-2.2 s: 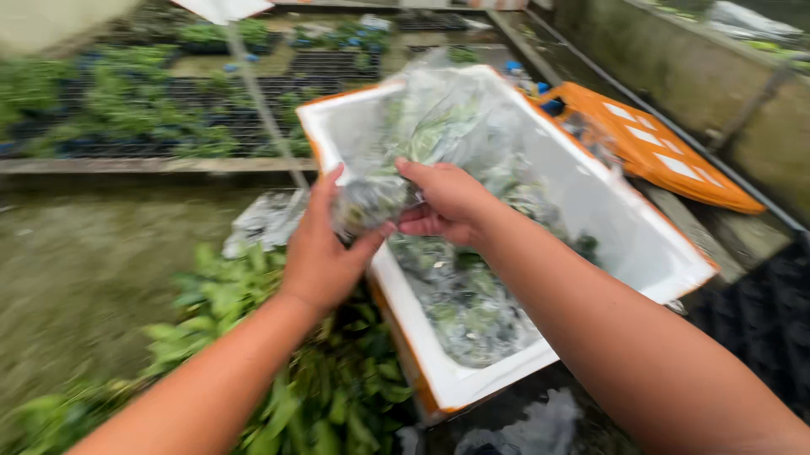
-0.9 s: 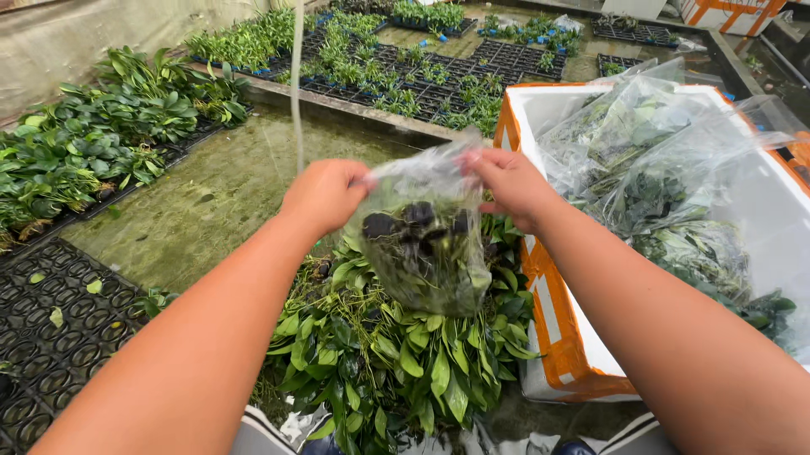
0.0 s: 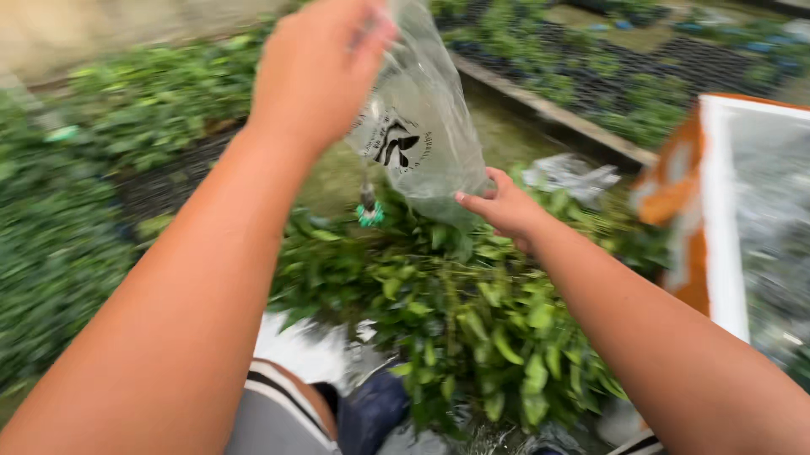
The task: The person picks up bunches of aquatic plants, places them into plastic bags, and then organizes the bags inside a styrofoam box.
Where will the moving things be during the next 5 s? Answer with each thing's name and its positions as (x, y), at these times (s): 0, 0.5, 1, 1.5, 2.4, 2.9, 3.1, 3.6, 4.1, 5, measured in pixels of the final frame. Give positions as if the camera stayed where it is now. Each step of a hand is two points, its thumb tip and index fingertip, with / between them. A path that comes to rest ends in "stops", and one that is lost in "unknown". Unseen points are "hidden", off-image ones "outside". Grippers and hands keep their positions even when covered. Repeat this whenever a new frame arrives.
clear plastic bag with black logo: (415, 120) (171, 307) (223, 432) (218, 426) hidden hidden hidden hidden hidden hidden
left hand: (387, 47)/(378, 48) (36, 373)/(37, 376) outside outside (562, 277)/(533, 264) (787, 371)/(785, 362) (711, 377)/(710, 366) (743, 344)/(722, 343) (803, 368)/(769, 352) outside/(767, 285)
right hand: (452, 193)/(482, 165) (261, 259)/(272, 225) (281, 348)/(278, 313) (277, 398)/(256, 366) (568, 281)/(563, 269) (770, 371)/(769, 368) (782, 413)/(779, 403) outside outside outside

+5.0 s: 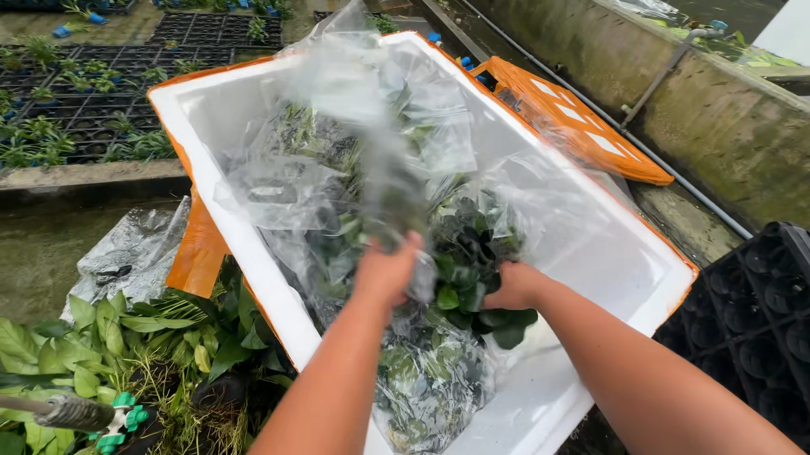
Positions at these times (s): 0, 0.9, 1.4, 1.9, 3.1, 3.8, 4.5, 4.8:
clear plastic bag with black logo: (367, 126) (367, 126) (374, 114) (372, 107) (355, 99) (387, 148) (417, 149) (429, 122)
bunch of broad-leaved aquatic plants: (354, 139) (354, 139) (367, 125) (361, 112) (352, 115) (387, 154) (405, 169) (406, 155)
bag of dark round-leaved plants: (481, 259) (504, 306) (475, 305) stops
bag of dark green plants: (386, 190) (407, 337) stops
left hand: (407, 226)/(369, 246) (421, 217)/(399, 187) (375, 165)/(363, 175) (377, 173)/(367, 139) (370, 153)/(366, 137) (400, 163)/(372, 161) (396, 146)/(420, 159) (297, 175)/(293, 206)
right hand: (474, 302)/(494, 280) (454, 285)/(444, 280) (412, 178)/(437, 194) (373, 171)/(403, 190) (432, 201)/(462, 190) (426, 172)/(434, 179) (444, 162)/(438, 165) (473, 106)/(471, 120)

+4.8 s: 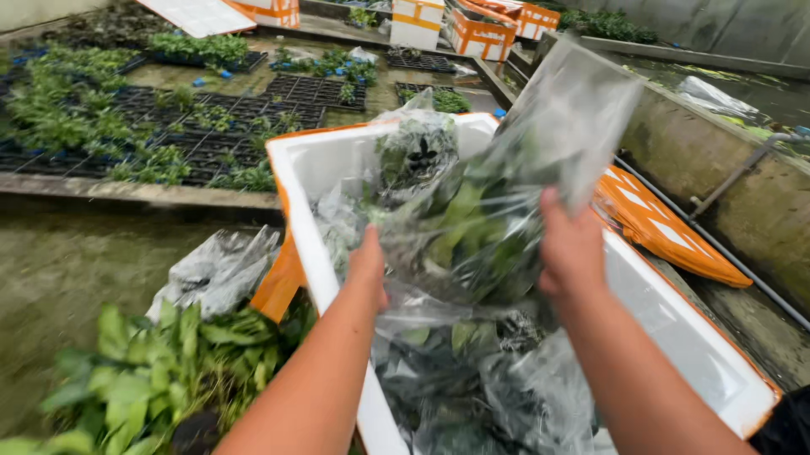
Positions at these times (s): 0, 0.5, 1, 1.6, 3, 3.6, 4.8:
clear plastic bag with black logo: (500, 202) (370, 330) hidden hidden outside outside hidden
bunch of broad-leaved aquatic plants: (475, 227) outside hidden hidden outside outside hidden
left hand: (373, 230)/(361, 255) (127, 361)/(215, 314) unknown
right hand: (543, 194)/(539, 204) (463, 205)/(458, 150) outside outside outside outside unknown

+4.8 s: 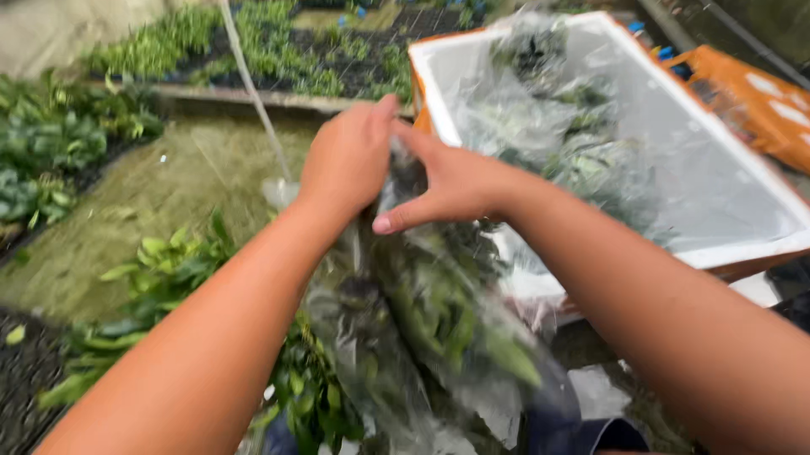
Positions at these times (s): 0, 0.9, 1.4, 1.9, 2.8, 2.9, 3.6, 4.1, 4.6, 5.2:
clear plastic bag with black logo: (424, 310) (395, 276) (390, 250) (376, 242) (108, 359) (70, 426) outside outside outside outside
bunch of broad-leaved aquatic plants: (437, 310) (425, 339) (417, 348) stops
left hand: (387, 108)/(384, 144) (402, 121)/(386, 144) (371, 156)/(370, 152) (331, 105)/(318, 107) outside outside outside outside (205, 445)/(188, 443) (501, 207)/(495, 183)
right hand: (373, 224)/(393, 134) (408, 178)/(409, 185) (400, 118)/(384, 126) (384, 94)/(370, 101) (91, 354)/(114, 263) (38, 420)/(4, 356) outside outside (280, 338)/(276, 330) (508, 188)/(502, 182)

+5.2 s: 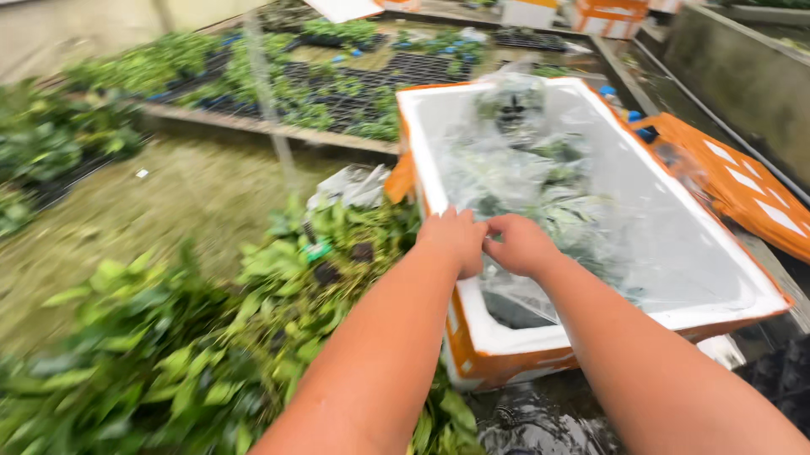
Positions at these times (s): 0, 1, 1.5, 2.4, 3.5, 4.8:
clear plastic bag with black logo: (494, 177) (494, 177) (494, 177) (495, 175) (292, 240) (280, 217)
bunch of light green aquatic plants: hidden (495, 159) (495, 159) (488, 178) (309, 237) (267, 373)
left hand: (478, 261)/(473, 235) (497, 186)/(492, 174) (497, 243)/(487, 251) (507, 246)/(502, 239) (290, 228)/(346, 278) (156, 168)/(182, 169)
right hand: (485, 241)/(479, 234) (490, 232)/(520, 181) (505, 242)/(501, 247) (503, 176)/(532, 193) (311, 224)/(310, 200) (320, 164)/(336, 158)

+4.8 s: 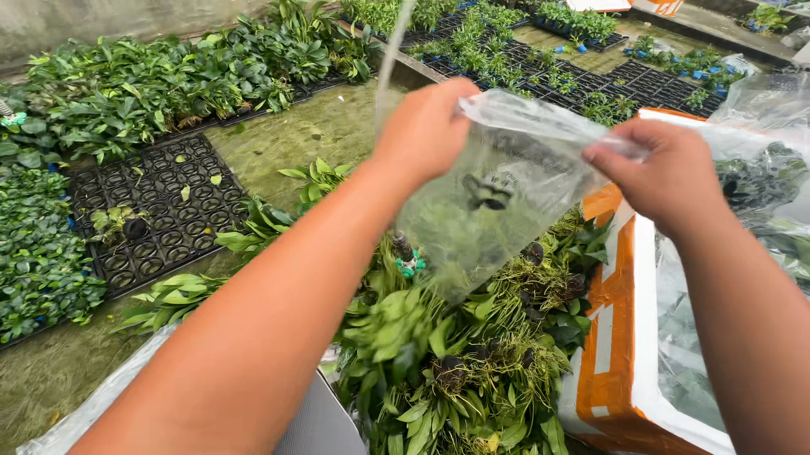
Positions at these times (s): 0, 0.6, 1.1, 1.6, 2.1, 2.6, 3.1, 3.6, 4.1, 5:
clear plastic bag with black logo: (506, 190) (311, 227) (176, 440) (176, 418) (187, 387) (187, 387) hidden hidden hidden hidden
bag of long-leaved green plants: hidden hidden hidden hidden hidden hidden (768, 272) (768, 272) (753, 259) (795, 193)
left hand: (473, 117)/(487, 124) (212, 173)/(210, 185) outside outside (287, 319)/(273, 309) (652, 194)/(637, 195) (750, 283)/(756, 243) (660, 288)/(675, 266) (682, 268)/(660, 265) (741, 187)/(722, 189)
right hand: (580, 160)/(594, 160) (356, 218)/(388, 151) (232, 338)/(243, 318) (256, 401)/(239, 374) (335, 300)/(336, 297) (663, 216)/(683, 215) (778, 298)/outside (723, 299)/(746, 267) (727, 291)/(724, 289) outside

